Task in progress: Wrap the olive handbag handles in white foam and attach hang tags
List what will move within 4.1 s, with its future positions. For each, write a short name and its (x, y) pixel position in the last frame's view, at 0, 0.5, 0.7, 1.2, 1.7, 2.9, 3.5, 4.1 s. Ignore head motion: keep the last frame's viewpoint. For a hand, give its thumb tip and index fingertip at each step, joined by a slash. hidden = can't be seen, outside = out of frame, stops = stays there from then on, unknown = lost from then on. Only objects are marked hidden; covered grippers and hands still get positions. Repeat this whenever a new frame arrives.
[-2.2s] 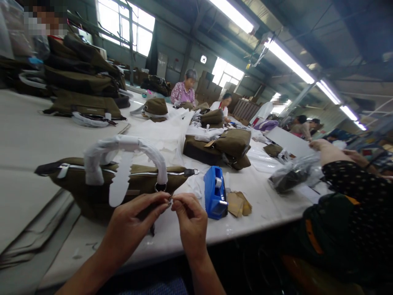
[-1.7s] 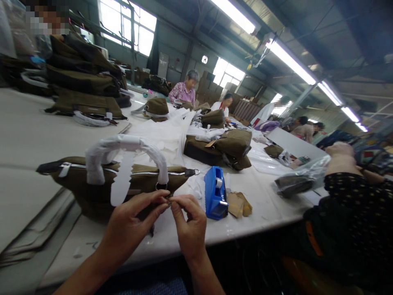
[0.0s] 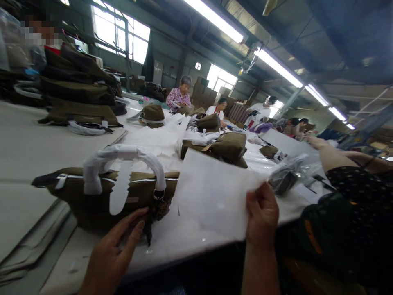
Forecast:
white foam sheet: (216, 195) (151, 259) (137, 267) (126, 277) (171, 267) (159, 250) (155, 240) (146, 257)
leopard-print bag charm: (157, 211) (157, 205) (158, 209) (152, 216) (148, 213) (153, 224) (155, 224) (155, 226)
left hand: (142, 225)/(143, 212) (148, 221)/(147, 209) (153, 222)/(148, 207) (160, 216)/(157, 207) (152, 214)/(153, 210) (154, 227)/(147, 218) (153, 232)/(147, 226) unknown
right hand: (246, 191)/(250, 183) (166, 221)/(164, 218) (162, 226)/(159, 222) (158, 241)/(155, 237) (174, 230)/(171, 233) (168, 220)/(162, 218) (156, 220)/(157, 208) (158, 218)/(159, 202)

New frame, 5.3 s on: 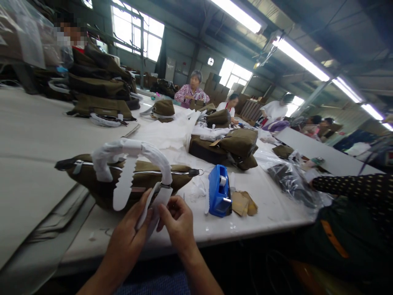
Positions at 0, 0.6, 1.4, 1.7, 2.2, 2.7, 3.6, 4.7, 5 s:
white foam sheet: (154, 211) (157, 205) (150, 230) (153, 224) (151, 223) (152, 222) (150, 223) (147, 229) (147, 227)
left hand: (154, 210)/(152, 190) (156, 211)/(156, 191) (166, 208)/(161, 201) (167, 206)/(161, 201) (165, 207)/(159, 201) (166, 206)/(159, 202) (167, 206)/(160, 201) (165, 209)/(162, 199) (164, 210)/(163, 200)
right hand: (160, 203)/(164, 207) (164, 199)/(165, 212) (166, 197)/(166, 210) (193, 191)/(189, 192) (229, 188)/(225, 190) (232, 205)/(231, 204) (225, 211)/(223, 215) (162, 194)/(169, 204) (162, 195)/(171, 200)

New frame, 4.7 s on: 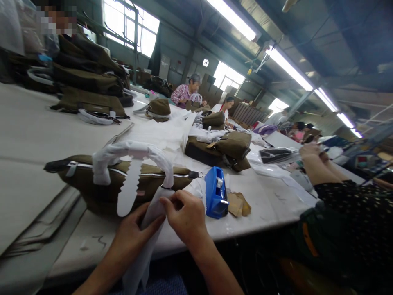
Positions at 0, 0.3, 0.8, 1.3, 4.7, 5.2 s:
white foam sheet: (147, 236) (147, 234) (150, 234) (156, 238) (149, 227) (149, 228)
left hand: (166, 214)/(162, 204) (166, 215)/(162, 204) (165, 217)/(169, 209) (169, 220)/(162, 207) (151, 249)/(145, 235) (146, 253)/(143, 236)
right hand: (163, 199)/(170, 209) (163, 199)/(171, 205) (169, 201)/(169, 202) (158, 208)/(176, 183) (188, 242)/(183, 247) (142, 245)/(150, 249)

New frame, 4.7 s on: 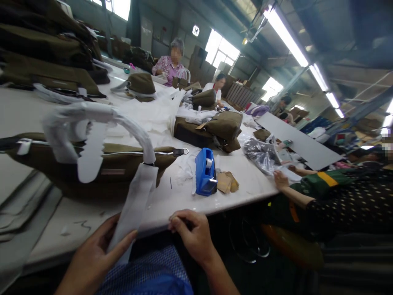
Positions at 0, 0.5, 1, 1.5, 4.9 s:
olive handbag with white-wrapped handles: (93, 166) (93, 166) (93, 166) (93, 166) (105, 169)
white foam sheet: (133, 209) (133, 210) (131, 212) (136, 209) (132, 232)
left hand: (135, 229)/(130, 216) (130, 233)/(128, 218) (132, 233)/(127, 218) (140, 237)/(126, 208) outside/(24, 146)
right hand: (172, 219)/(169, 224) (126, 227)/(136, 229) (143, 217)/(150, 224) (126, 239)/(146, 199) (129, 168)/(124, 165)

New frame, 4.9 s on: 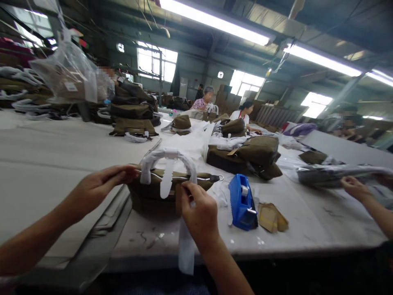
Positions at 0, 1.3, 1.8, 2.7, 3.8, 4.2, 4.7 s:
olive handbag with white-wrapped handles: (167, 188) hidden (163, 197) (161, 191) stops
brown hang tag: (179, 198) (167, 206) (164, 211) (162, 200) (164, 194) stops
right hand: (185, 189)/(180, 186) (174, 201)/(166, 196) (170, 205)/(164, 201) (161, 205)/(162, 206) (167, 201)/(168, 197) (164, 205)/(165, 202) (163, 205)/(164, 203)

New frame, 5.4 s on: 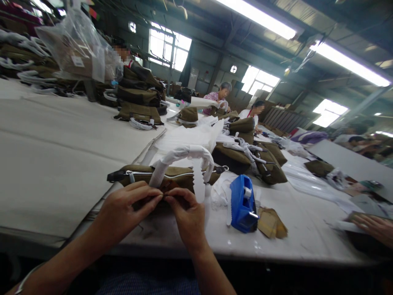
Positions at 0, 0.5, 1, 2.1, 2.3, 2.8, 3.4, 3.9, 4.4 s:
brown hang tag: (168, 186) (168, 186) (168, 187) (168, 187) (168, 191) (167, 194) (166, 199) (166, 200) (166, 206)
right hand: (167, 199)/(167, 197) (167, 198)/(168, 197) (166, 199)/(167, 197) (163, 199)/(167, 199) (173, 193)/(173, 191) (174, 188)/(172, 190) (166, 194)/(168, 191) (166, 196)/(165, 193) (171, 197)/(162, 198)

